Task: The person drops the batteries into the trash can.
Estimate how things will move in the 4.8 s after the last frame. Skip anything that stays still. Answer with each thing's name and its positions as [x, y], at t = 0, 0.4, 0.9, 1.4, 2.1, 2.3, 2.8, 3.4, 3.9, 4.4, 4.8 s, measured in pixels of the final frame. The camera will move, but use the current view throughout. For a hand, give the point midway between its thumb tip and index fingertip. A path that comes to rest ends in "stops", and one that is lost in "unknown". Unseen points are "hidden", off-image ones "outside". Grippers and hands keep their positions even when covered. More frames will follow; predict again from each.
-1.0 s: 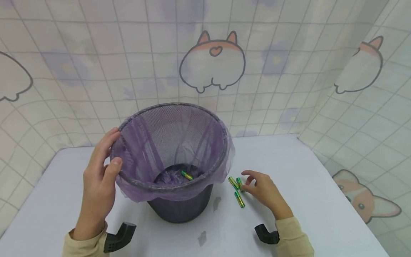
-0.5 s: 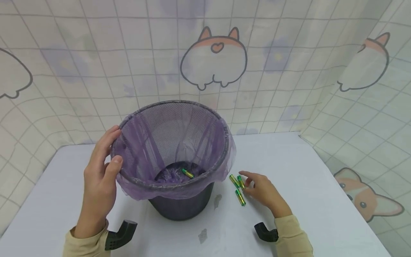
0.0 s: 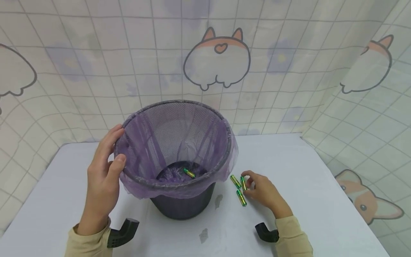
green and gold battery: [243, 183] [246, 179] [248, 172] [252, 164] [253, 160] [253, 155] [245, 147] [236, 143] [231, 141] [226, 143] hidden
right hand: [241, 182] [243, 177] [246, 172] [250, 166] [252, 161] [251, 157] [244, 150] [235, 144] [230, 143] stops

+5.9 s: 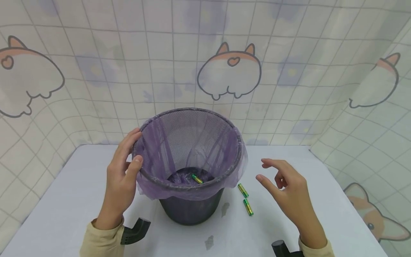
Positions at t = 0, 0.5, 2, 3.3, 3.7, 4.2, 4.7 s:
green and gold battery: [243, 191] [243, 191] [243, 191] [243, 191] [242, 190] [247, 185] [250, 181]
right hand: [257, 169] [258, 177] [245, 182] [239, 187] [240, 185] [245, 181] [248, 178]

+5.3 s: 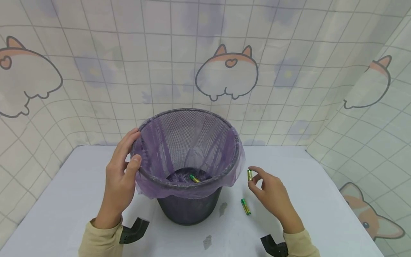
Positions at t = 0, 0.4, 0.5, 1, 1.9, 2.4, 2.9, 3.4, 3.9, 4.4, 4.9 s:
green and gold battery: [250, 175] [252, 173] [252, 173] [253, 172] [256, 170] [256, 163] [253, 155] [250, 148] [243, 142] [235, 142] hidden
right hand: [247, 174] [250, 172] [250, 172] [251, 171] [254, 168] [254, 162] [251, 155] [249, 148] [242, 143] [233, 143] [230, 146]

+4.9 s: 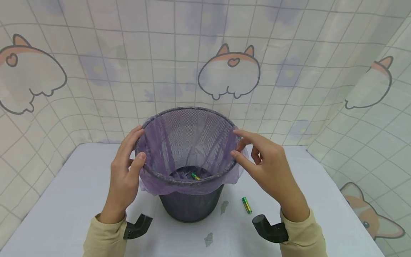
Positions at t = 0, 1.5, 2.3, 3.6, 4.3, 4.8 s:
right hand: [232, 144] [249, 154] [252, 162] [246, 179] [243, 186] [243, 193]

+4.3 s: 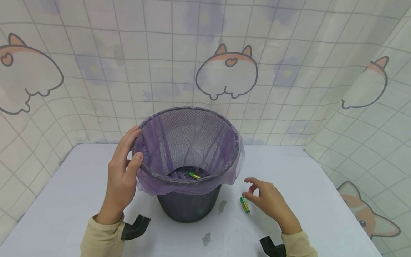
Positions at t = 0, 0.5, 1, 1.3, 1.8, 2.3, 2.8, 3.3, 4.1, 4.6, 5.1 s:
green and gold battery: [245, 205] [245, 205] [245, 205] [245, 205] [244, 204] [247, 199] [249, 195] [249, 187] [254, 174] [257, 161] [254, 155]
right hand: [241, 186] [241, 192] [241, 201] [241, 202] [241, 202] [243, 197] [244, 193] [245, 185] [251, 173] [254, 163] [252, 157]

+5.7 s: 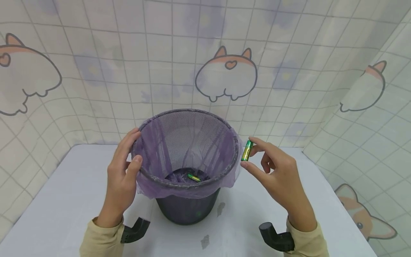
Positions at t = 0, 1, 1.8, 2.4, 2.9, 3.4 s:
green and gold battery: [247, 151] [240, 146] [231, 145] [226, 140] [211, 164] hidden
right hand: [244, 152] [238, 149] [228, 147] [224, 142] [222, 142] unknown

